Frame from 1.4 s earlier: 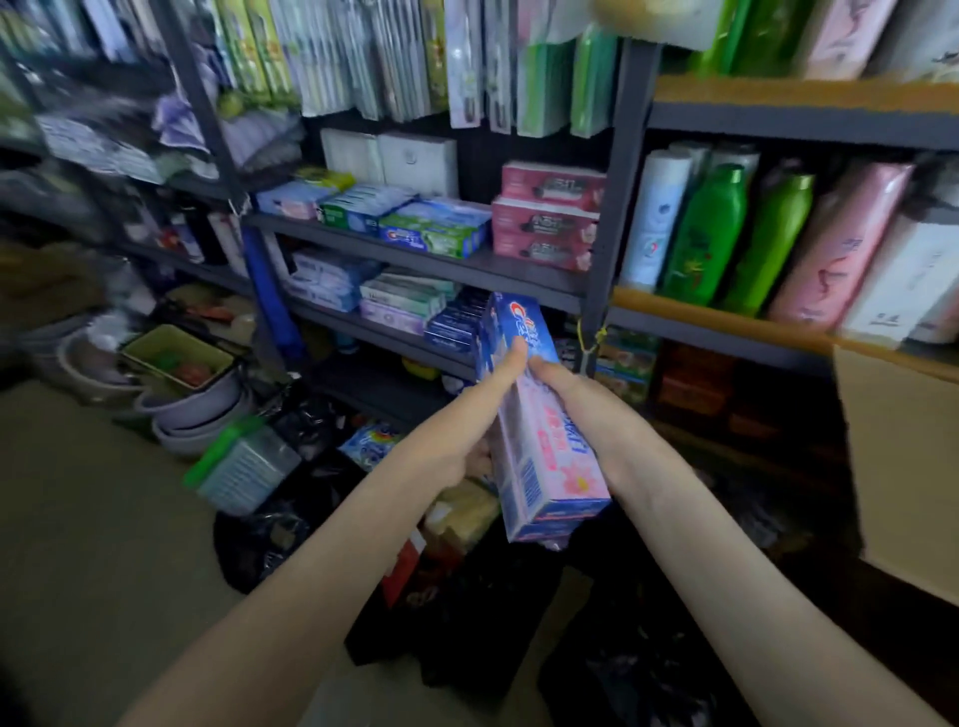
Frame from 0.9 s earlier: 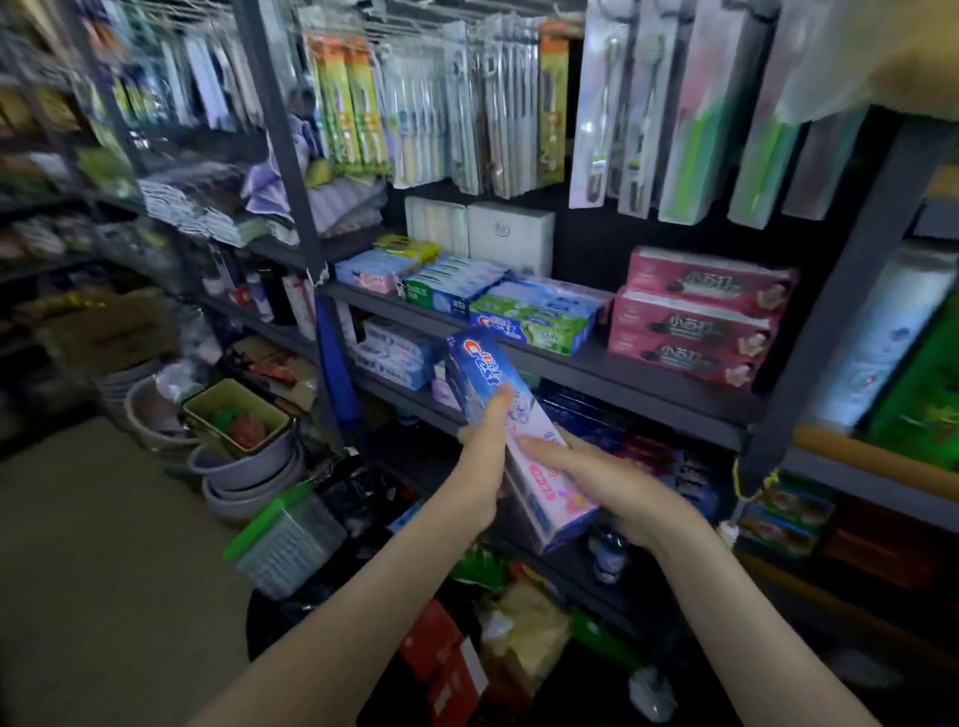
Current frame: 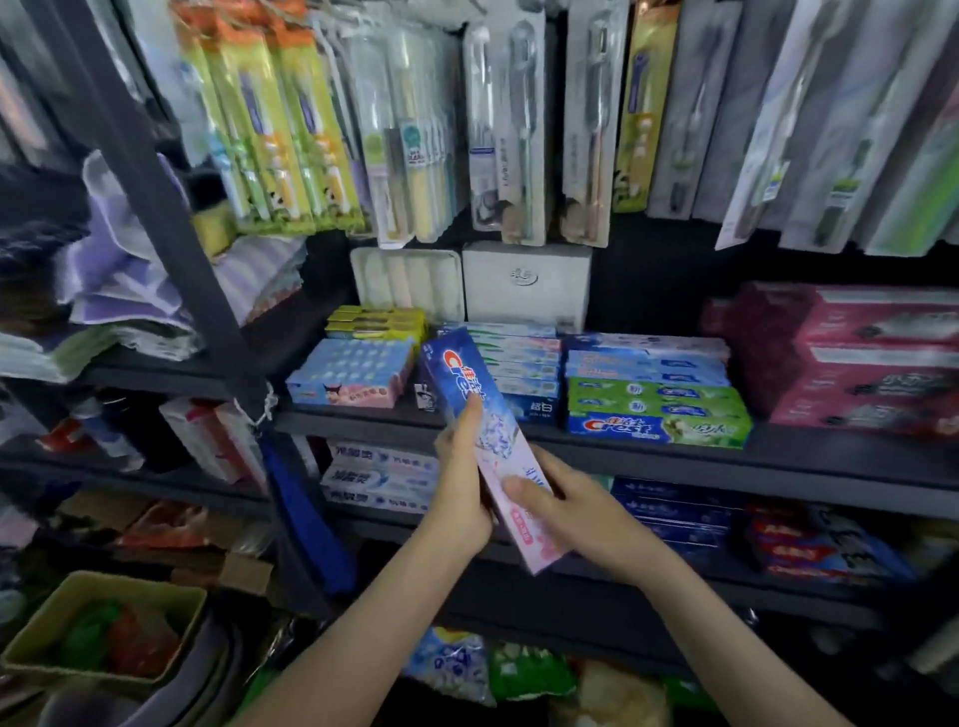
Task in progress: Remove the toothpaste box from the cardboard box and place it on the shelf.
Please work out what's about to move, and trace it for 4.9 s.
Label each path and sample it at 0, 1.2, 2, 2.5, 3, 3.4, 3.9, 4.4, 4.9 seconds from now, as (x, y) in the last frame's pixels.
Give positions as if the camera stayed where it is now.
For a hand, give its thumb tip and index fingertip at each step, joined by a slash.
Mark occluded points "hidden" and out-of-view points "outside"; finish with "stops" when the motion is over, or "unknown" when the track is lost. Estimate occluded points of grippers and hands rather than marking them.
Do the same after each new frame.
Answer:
pink and blue Crest toothpaste box: (494, 447) (620, 314) (632, 323) (639, 328) (639, 328) (639, 328) (639, 328) (639, 328) hidden
pink and blue Crest toothpaste box: (479, 457) (506, 335) (583, 328) (644, 298) (652, 303) (647, 310) (647, 320) (647, 320) hidden
left hand: (498, 394)/(494, 423) (487, 316)/(519, 323) (574, 321)/(583, 317) (618, 343)/(615, 306) (633, 340)/(612, 306) (629, 348)/(606, 315) (628, 350)/(609, 314) (940, 462)/(904, 408) unknown
right hand: (497, 480)/(494, 445) (687, 338)/(669, 296) (629, 350)/(620, 311) (714, 331)/(701, 288) (695, 316)/(688, 279) (697, 318)/(673, 285) (670, 332)/(657, 314) outside/(938, 416) unknown

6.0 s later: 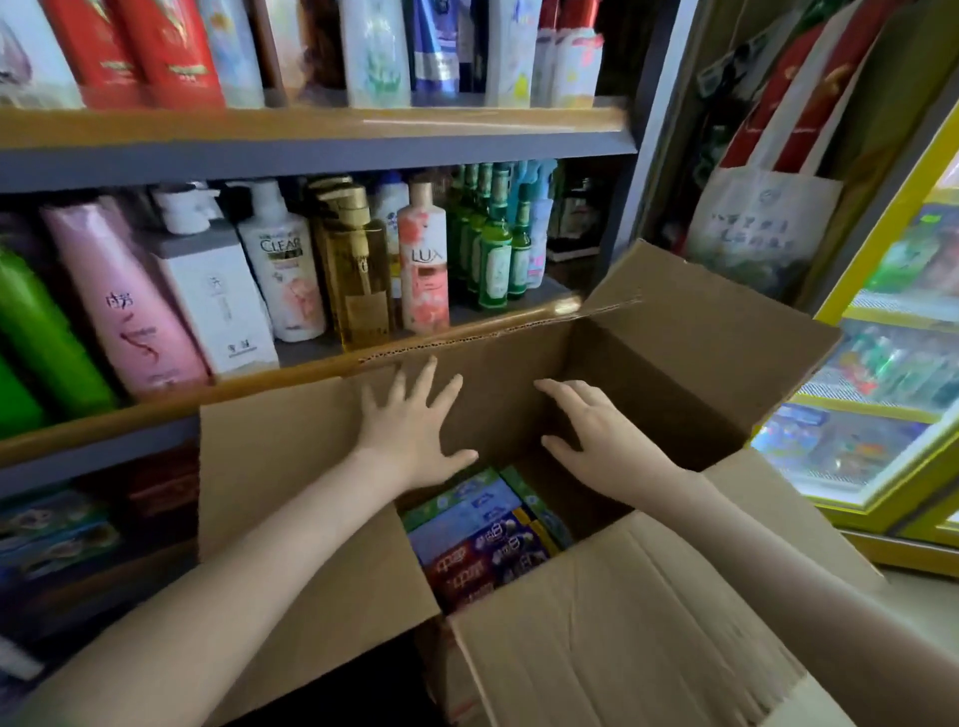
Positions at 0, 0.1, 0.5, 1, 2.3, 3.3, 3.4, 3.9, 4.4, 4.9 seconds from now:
blue Crest toothpaste box: (468, 528) (468, 528) (468, 528) (468, 528) (458, 534) (548, 437) (568, 429) (565, 484) outside hidden
blue Crest toothpaste box: (458, 513) (458, 513) (458, 513) (458, 513) (447, 520) (533, 421) (526, 430) (464, 513) outside outside
green and blue Crest toothpaste box: (450, 498) (450, 498) (450, 498) (450, 498) (436, 505) (514, 409) (505, 420) (423, 526) outside outside
large open cardboard box: (517, 502) (524, 482) (511, 466) (504, 482) (477, 487) (506, 492) (519, 479) (519, 479) (519, 479) hidden
left hand: (479, 448)/(461, 369) (474, 441)/(458, 363) (445, 425)/(412, 356) (439, 441)/(413, 365) (424, 451)/(418, 379) (418, 424)/(407, 366) (442, 398)/(406, 395) (479, 469)/(494, 448) outside outside
right hand: (540, 430)/(534, 369) (542, 411)/(535, 349) (514, 379)/(504, 322) (498, 415)/(476, 364) (487, 521)/(447, 482) (563, 455)/(497, 414) (588, 442)/(511, 411) (523, 474)/(467, 506) outside unknown

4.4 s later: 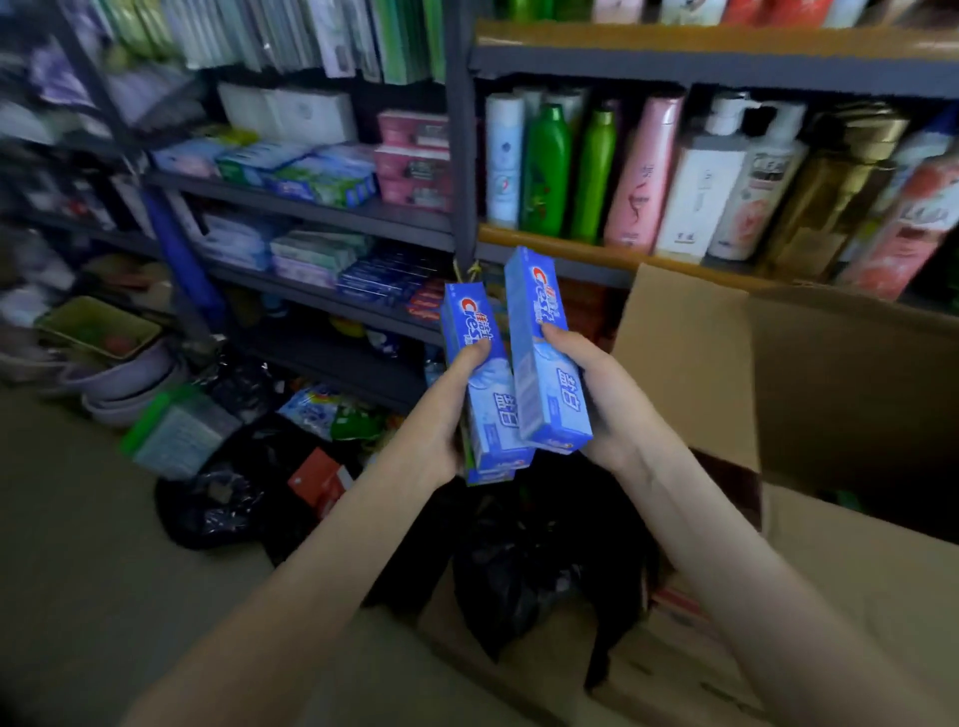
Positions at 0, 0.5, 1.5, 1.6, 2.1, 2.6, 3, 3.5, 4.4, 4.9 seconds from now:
blue Crest toothpaste box: (547, 352) (324, 318) (224, 199) (239, 195) (285, 151) (332, 159) (314, 135) stops
blue Crest toothpaste box: (487, 378) (318, 341) (223, 226) (221, 214) (221, 157) (237, 150) (251, 145) (321, 148) (349, 162) (349, 162)
green and blue Crest toothpaste box: (470, 427) (294, 359) (199, 226) (201, 219) (203, 162) (219, 156) (231, 152) (244, 147) (258, 141) (309, 160)
left hand: (497, 344)/(522, 362) (303, 332)/(325, 350) (203, 187)/(237, 218) (199, 181)/(229, 207) (194, 125)/(230, 153) (219, 125)/(239, 139) (241, 120)/(269, 144) (236, 132)/(262, 150) (259, 136)/(290, 148) (297, 164)/(311, 148)
right hand: (538, 332)/(502, 339) (323, 306)/(305, 318) (215, 182)/(240, 200) (233, 182)/(256, 197) (294, 164)/(306, 146) (347, 154)/(351, 142) (232, 140)/(254, 138) (324, 153)/(334, 132) (267, 144)/(287, 136) (348, 174)/(346, 148)

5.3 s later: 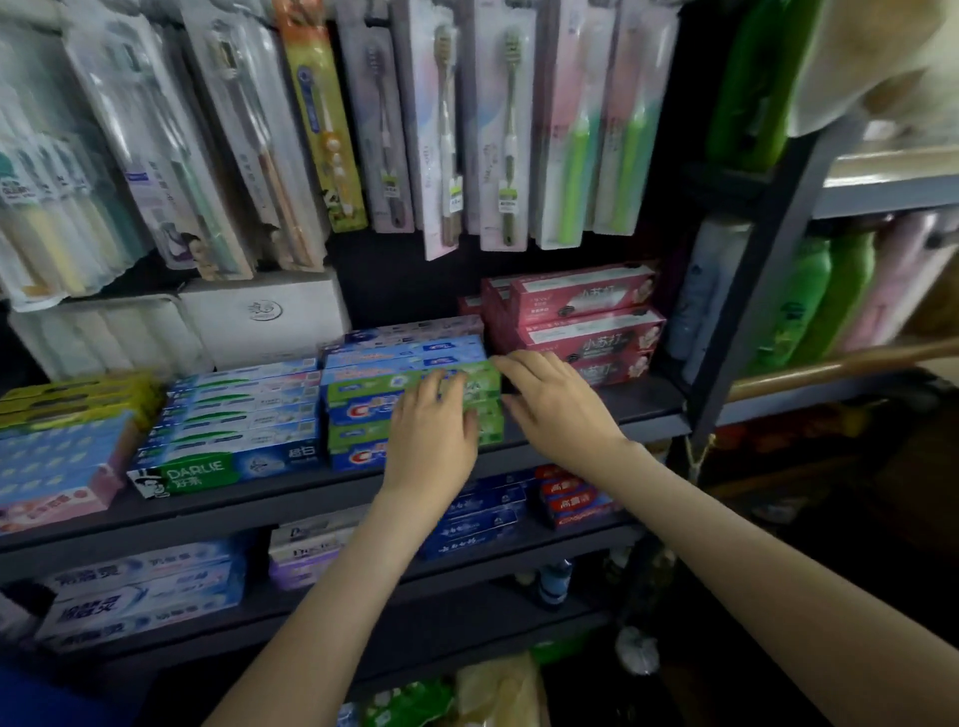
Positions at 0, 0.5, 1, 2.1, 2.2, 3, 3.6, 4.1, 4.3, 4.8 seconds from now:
left hand: (469, 407)/(460, 369) outside outside outside outside outside outside outside outside outside
right hand: (511, 398)/(499, 365) outside outside outside outside outside outside outside outside outside

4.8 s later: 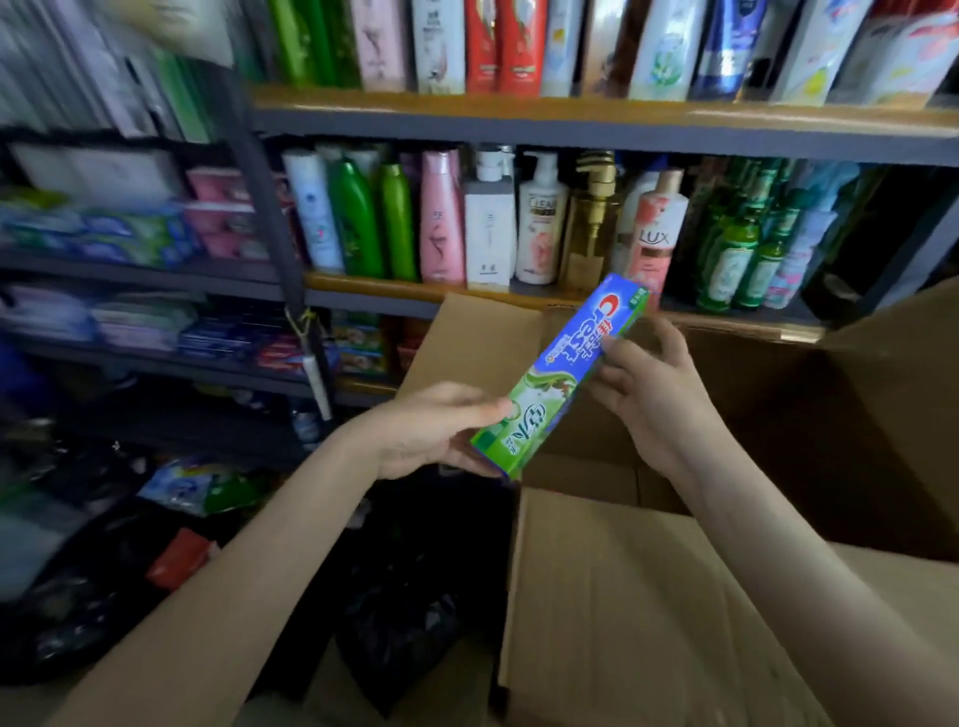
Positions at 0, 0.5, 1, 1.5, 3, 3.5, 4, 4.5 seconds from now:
green and blue Crest toothpaste box: (560, 376) (79, 342) outside (32, 212) hidden hidden hidden hidden
large open cardboard box: (704, 495) (704, 495) (704, 495) (704, 495) (704, 495) (704, 495) (648, 418) (646, 431)
left hand: (514, 403)/(525, 420) (144, 352)/(164, 344) (17, 279)/(31, 274) (26, 224)/(24, 218) (415, 368)/(448, 344) (612, 438)/(630, 375) (625, 382)/(637, 315) (587, 394)/(603, 321)
right hand: (600, 338)/(626, 309) (177, 357)/(151, 325) (102, 289)/(134, 283) (121, 224)/(145, 220) (425, 394)/(461, 347) (668, 428)/(699, 379) (674, 375)/(696, 316) (611, 432)/(608, 361)

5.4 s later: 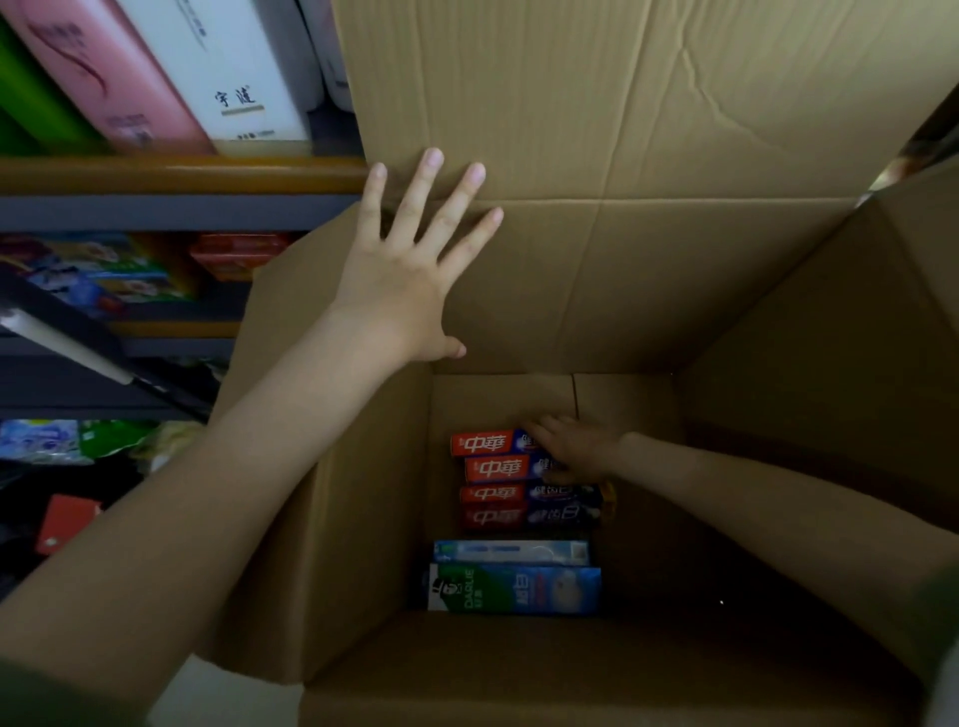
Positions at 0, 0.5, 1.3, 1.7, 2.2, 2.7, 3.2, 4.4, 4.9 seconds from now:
red and blue Zhonghua toothpaste boxes: (532, 480) (605, 447) outside outside outside outside outside outside outside
red and blue Zhonghua toothpaste box: (517, 442) (580, 383) outside outside outside outside outside outside outside
large open cardboard box: (569, 420) (597, 437) outside outside hidden hidden hidden hidden hidden
left hand: (472, 342)/(499, 197) (492, 309)/(508, 185) outside outside outside outside outside outside outside
right hand: (544, 478)/(518, 417) (600, 452)/(590, 368) outside/(21, 607) outside outside outside outside outside outside

